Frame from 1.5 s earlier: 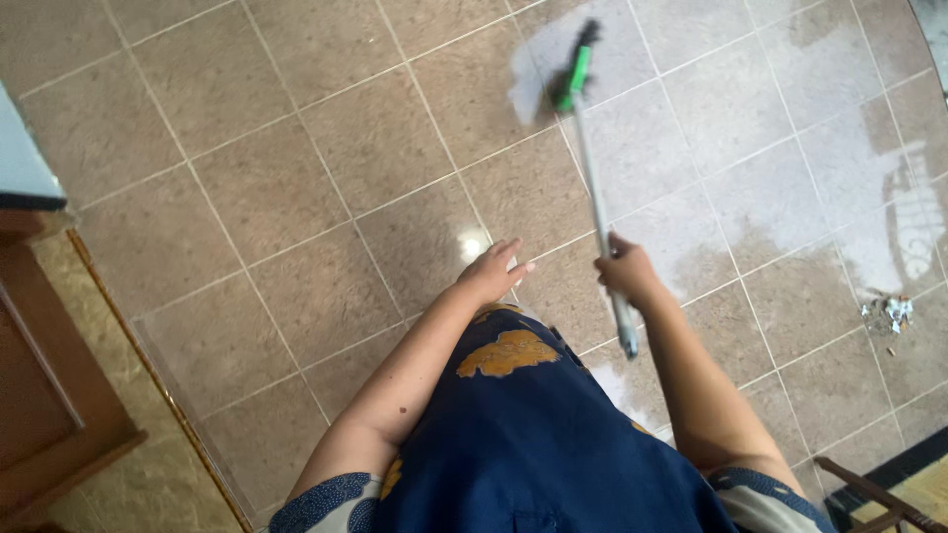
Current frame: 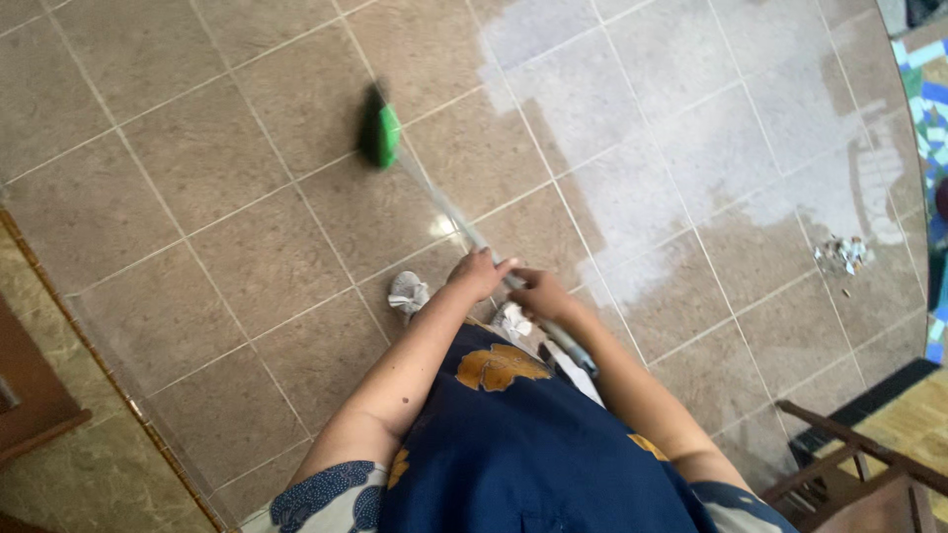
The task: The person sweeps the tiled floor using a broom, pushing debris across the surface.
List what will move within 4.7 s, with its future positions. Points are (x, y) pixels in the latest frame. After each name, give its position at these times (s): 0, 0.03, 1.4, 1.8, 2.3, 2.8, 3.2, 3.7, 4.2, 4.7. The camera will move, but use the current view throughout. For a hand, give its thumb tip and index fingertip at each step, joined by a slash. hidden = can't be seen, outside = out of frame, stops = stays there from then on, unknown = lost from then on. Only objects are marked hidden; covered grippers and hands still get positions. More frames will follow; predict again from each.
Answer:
green broom with black bristles and grey handle: (444, 207) (446, 218) (577, 263) (683, 238) (519, 211) (587, 169) (616, 121) (476, 113) (610, 78) (506, 50)
left hand: (514, 259)/(485, 248) (518, 265)/(493, 260) (608, 331)/(589, 314) (610, 314)/(596, 293) (586, 264)/(559, 264) (587, 237)/(570, 228) (588, 191)/(574, 169) (549, 168)/(539, 166) (567, 155)/(552, 139) (558, 110)/(531, 113)
right hand: (511, 296)/(507, 272) (514, 301)/(509, 279) (625, 350)/(617, 326) (678, 316)/(687, 295) (576, 298)/(569, 280) (618, 247)/(611, 244) (604, 210)/(609, 202) (514, 192)/(513, 195) (596, 155)/(595, 155) (551, 122)/(547, 120)

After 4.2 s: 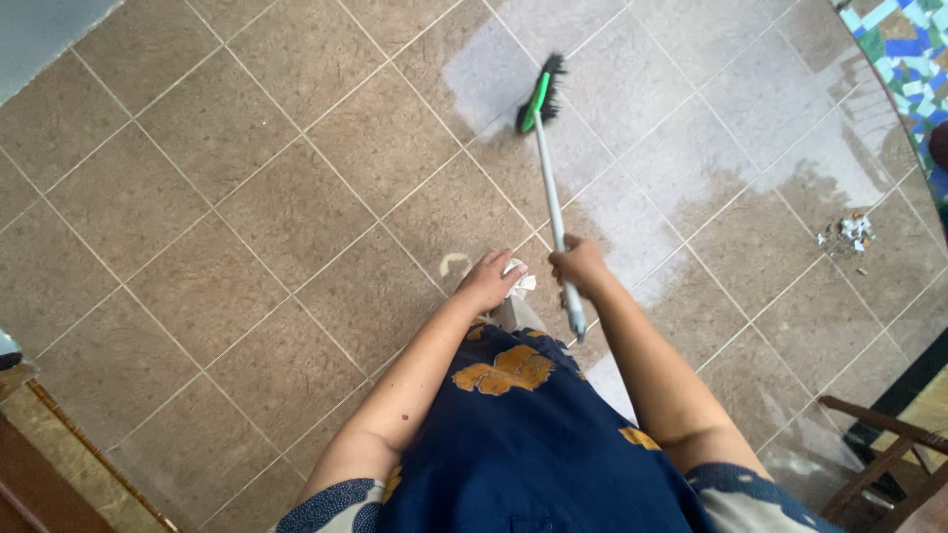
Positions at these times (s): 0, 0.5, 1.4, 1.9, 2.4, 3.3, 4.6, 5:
green broom with black bristles and grey handle: (550, 185) (448, 177) (581, 104) (472, 73) (586, 71) (503, 102) (605, 222) (652, 185)
left hand: (526, 268)/(511, 247) (510, 219)/(488, 220) (593, 152)/(570, 143) (517, 120)/(501, 119) (540, 104)/(528, 100) (548, 173)/(530, 164) (603, 267)/(582, 263) (617, 228)/(602, 211)
right hand: (554, 259)/(555, 253) (505, 234)/(503, 228) (598, 182)/(597, 172) (501, 140)/(499, 140) (575, 139)/(577, 141) (520, 190)/(522, 195) (615, 299)/(614, 289) (617, 259)/(630, 250)

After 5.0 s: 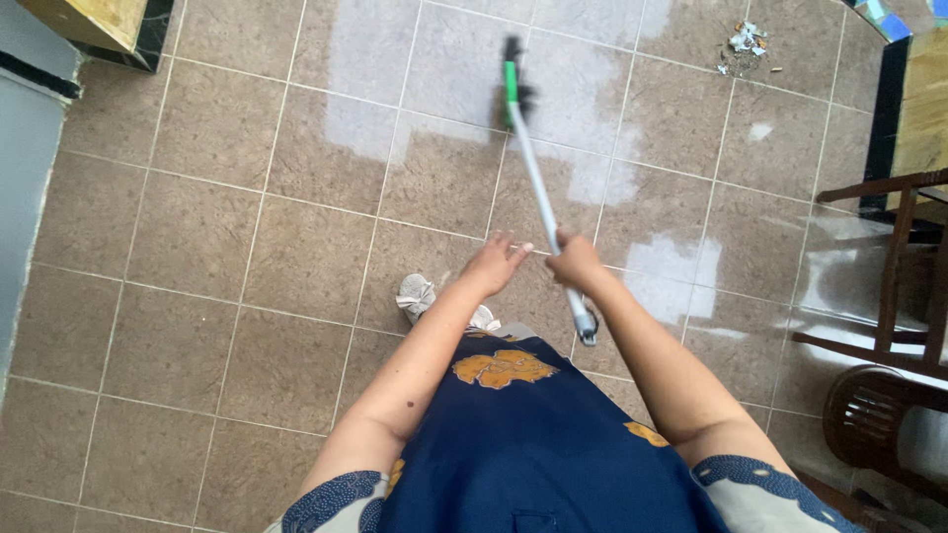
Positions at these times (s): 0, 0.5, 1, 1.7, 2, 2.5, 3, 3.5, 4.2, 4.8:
green broom with black bristles and grey handle: (536, 178) (380, 244) (465, 134) (287, 208) (351, 146) (301, 86) (266, 116) outside (172, 81) outside
left hand: (531, 247)/(511, 232) (463, 252)/(464, 271) (458, 224)/(452, 217) (353, 223)/(344, 224) (344, 210)/(339, 207) (331, 146)/(320, 140) (339, 133)/(333, 139) (347, 71)/(344, 77) (255, 95)/(259, 109) (233, 41)/(235, 46)
right hand: (552, 259)/(559, 241) (445, 288)/(440, 262) (482, 206)/(487, 198) (359, 248)/(358, 235) (410, 196)/(415, 187) (359, 151)/(366, 140) (346, 145)/(348, 143) (359, 48)/(369, 50) (240, 106)/(245, 104) (249, 8)/(269, 6)

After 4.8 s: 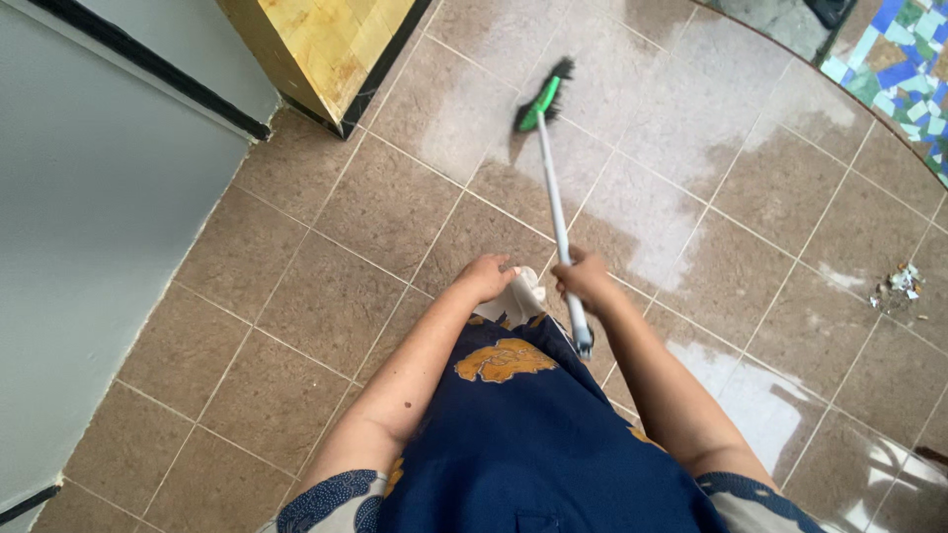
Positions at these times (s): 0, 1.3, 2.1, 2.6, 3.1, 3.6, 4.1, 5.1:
green broom with black bristles and grey handle: (555, 195) (532, 91) outside (550, 8) (626, 9) (536, 49) (646, 111) (664, 191)
left hand: (516, 272)/(504, 256) (583, 131)/(564, 138) (558, 48)/(544, 57) (548, 38)/(534, 49) (582, 42)/(571, 48) (560, 104)/(544, 114) (585, 160)/(574, 154) (574, 236)/(563, 228)
right hand: (555, 268)/(562, 253) (563, 170)/(561, 165) (533, 81)/(535, 81) (562, 78)/(563, 85) (590, 77)/(595, 79) (551, 136)/(552, 131) (603, 179)/(614, 177) (626, 256)/(636, 248)

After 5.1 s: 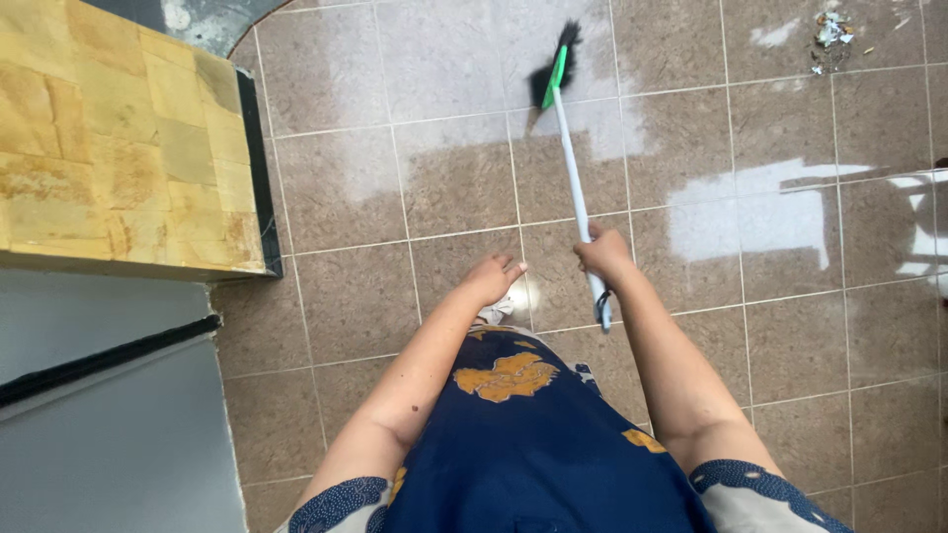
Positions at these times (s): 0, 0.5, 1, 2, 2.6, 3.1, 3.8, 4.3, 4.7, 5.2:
green broom with black bristles and grey handle: (572, 167) (411, 271) (516, 259) (593, 274) (487, 265) (566, 165) (429, 152) (572, 72) (490, 33) (426, 18)
left hand: (525, 266)/(511, 257) (479, 314)/(468, 321) (499, 345)/(489, 325) (610, 366)/(597, 339) (552, 288)/(527, 303) (568, 223)/(554, 216) (493, 192)/(482, 215) (538, 138)/(524, 149) (534, 83)/(513, 93) (486, 45)/(476, 78)
right hand: (580, 247)/(584, 229) (478, 340)/(477, 328) (530, 335)/(538, 310) (620, 351)/(621, 335) (551, 335)/(547, 313) (590, 247)/(591, 235) (493, 223)/(490, 207) (587, 151)/(587, 145) (542, 114)/(539, 108) (489, 84)/(485, 80)

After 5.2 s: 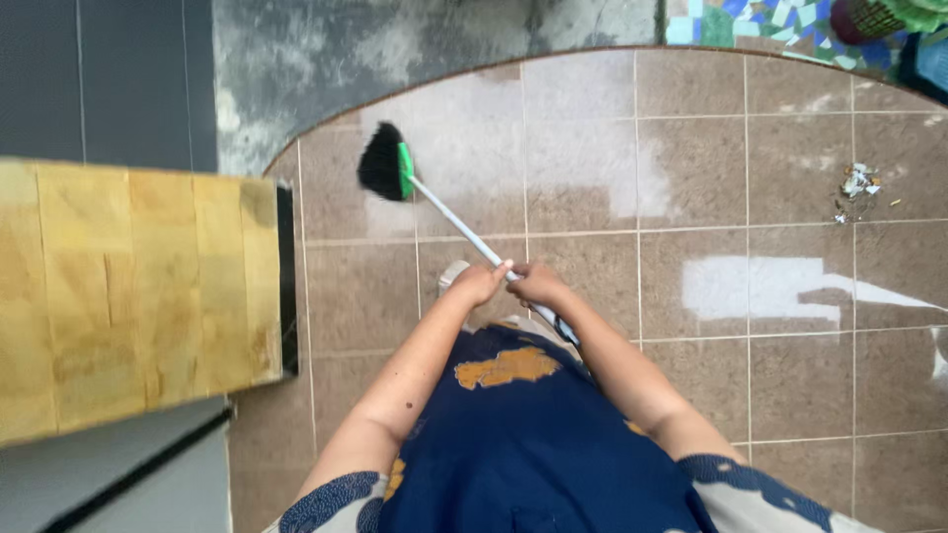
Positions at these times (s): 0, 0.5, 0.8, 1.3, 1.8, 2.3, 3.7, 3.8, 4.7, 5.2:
green broom with black bristles and grey handle: (456, 224) (575, 153) (580, 159) (535, 212) (604, 211) (623, 277) (595, 212) (557, 199) (606, 134) (588, 133)
left hand: (509, 265)/(498, 276) (524, 216)/(502, 207) (533, 214)/(514, 200) (551, 264)/(526, 265) (614, 276)/(592, 257) (634, 340)/(601, 333) (625, 257)/(598, 244) (602, 245)/(566, 251) (601, 164)/(582, 170) (586, 175)/(554, 190)
right hand: (509, 289)/(506, 277) (575, 216)/(574, 212) (559, 235)/(565, 230) (555, 295)/(555, 286) (595, 295)/(599, 288) (627, 366)/(628, 354) (602, 305)/(604, 288) (582, 293)/(581, 270) (584, 215)/(586, 208) (597, 210)/(599, 202)

